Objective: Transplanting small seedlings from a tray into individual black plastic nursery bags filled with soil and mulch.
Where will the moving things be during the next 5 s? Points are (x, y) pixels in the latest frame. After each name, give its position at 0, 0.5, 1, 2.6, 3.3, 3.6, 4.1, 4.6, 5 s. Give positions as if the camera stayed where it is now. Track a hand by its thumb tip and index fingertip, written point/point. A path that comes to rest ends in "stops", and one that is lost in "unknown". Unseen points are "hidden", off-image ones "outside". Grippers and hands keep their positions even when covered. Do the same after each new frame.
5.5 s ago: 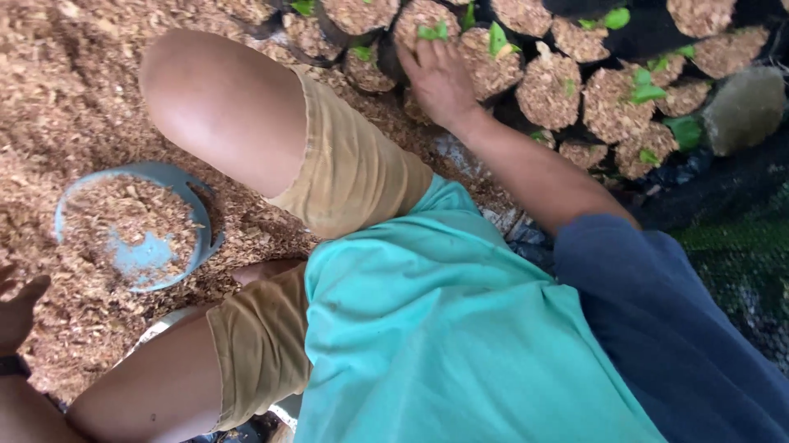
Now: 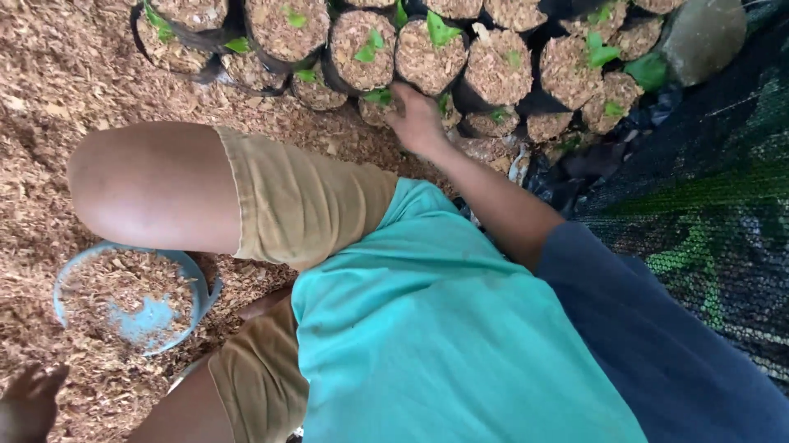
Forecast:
black plastic nursery bag: hidden hidden hidden outside (155, 325) (168, 324) (158, 332) (166, 317) (196, 312)
right hand: (393, 115)/(392, 88) (478, 154)/(448, 118) (410, 125)/(389, 116) (116, 414)/(54, 380) (152, 326)/(163, 315) (188, 333)/(184, 314) (184, 310)/(158, 305) (181, 284)/(163, 284) (181, 274)/(158, 282)

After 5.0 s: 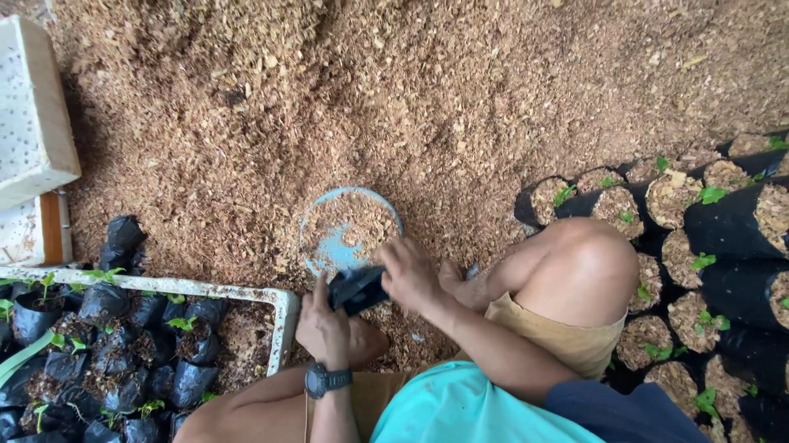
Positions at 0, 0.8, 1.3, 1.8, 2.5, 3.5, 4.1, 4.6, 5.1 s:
black plastic nursery bag: (357, 289) (367, 303) (367, 293) (385, 263) (392, 263) (387, 275) (386, 283) (377, 272) (353, 264)
left hand: (329, 305)/(323, 274) (349, 312)/(350, 285) (368, 307)/(371, 293) (374, 310)/(373, 291) (372, 315)/(376, 304) (352, 277)/(343, 267) (333, 284)/(349, 278) (393, 327)/(360, 269) (334, 285)/(324, 262)
right hand: (385, 264)/(379, 258) (380, 319)/(388, 313) (379, 312)/(385, 315) (408, 322)/(413, 323) (404, 324)/(407, 322) (382, 323)/(385, 317) (375, 322)/(380, 314) (365, 309)/(374, 299) (310, 178)/(304, 154)

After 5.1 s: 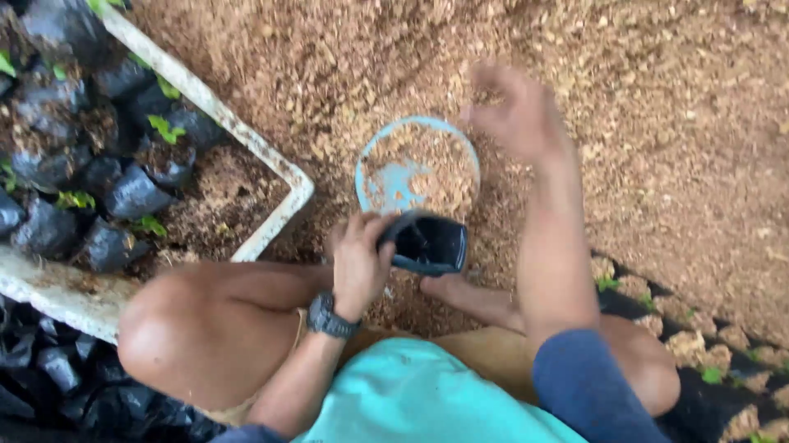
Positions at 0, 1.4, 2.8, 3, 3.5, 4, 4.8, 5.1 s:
black plastic nursery bag: (425, 242) (408, 268) (431, 247) (433, 243) (423, 229) (386, 221) (424, 214) (407, 207)
left hand: (387, 247)/(393, 215) (397, 238)/(392, 237) (394, 260)/(399, 242) (395, 263)/(400, 244) (401, 228)/(403, 231) (373, 236)/(375, 226) (412, 208)/(411, 164) (390, 209)/(384, 173)
right hand: (463, 115)/(474, 71) (414, 287)/(425, 240) (413, 265)/(410, 257) (404, 257)/(405, 247) (477, 315)/(438, 245) (562, 206)/(610, 183) (527, 231)/(561, 200) (467, 251)/(479, 218)

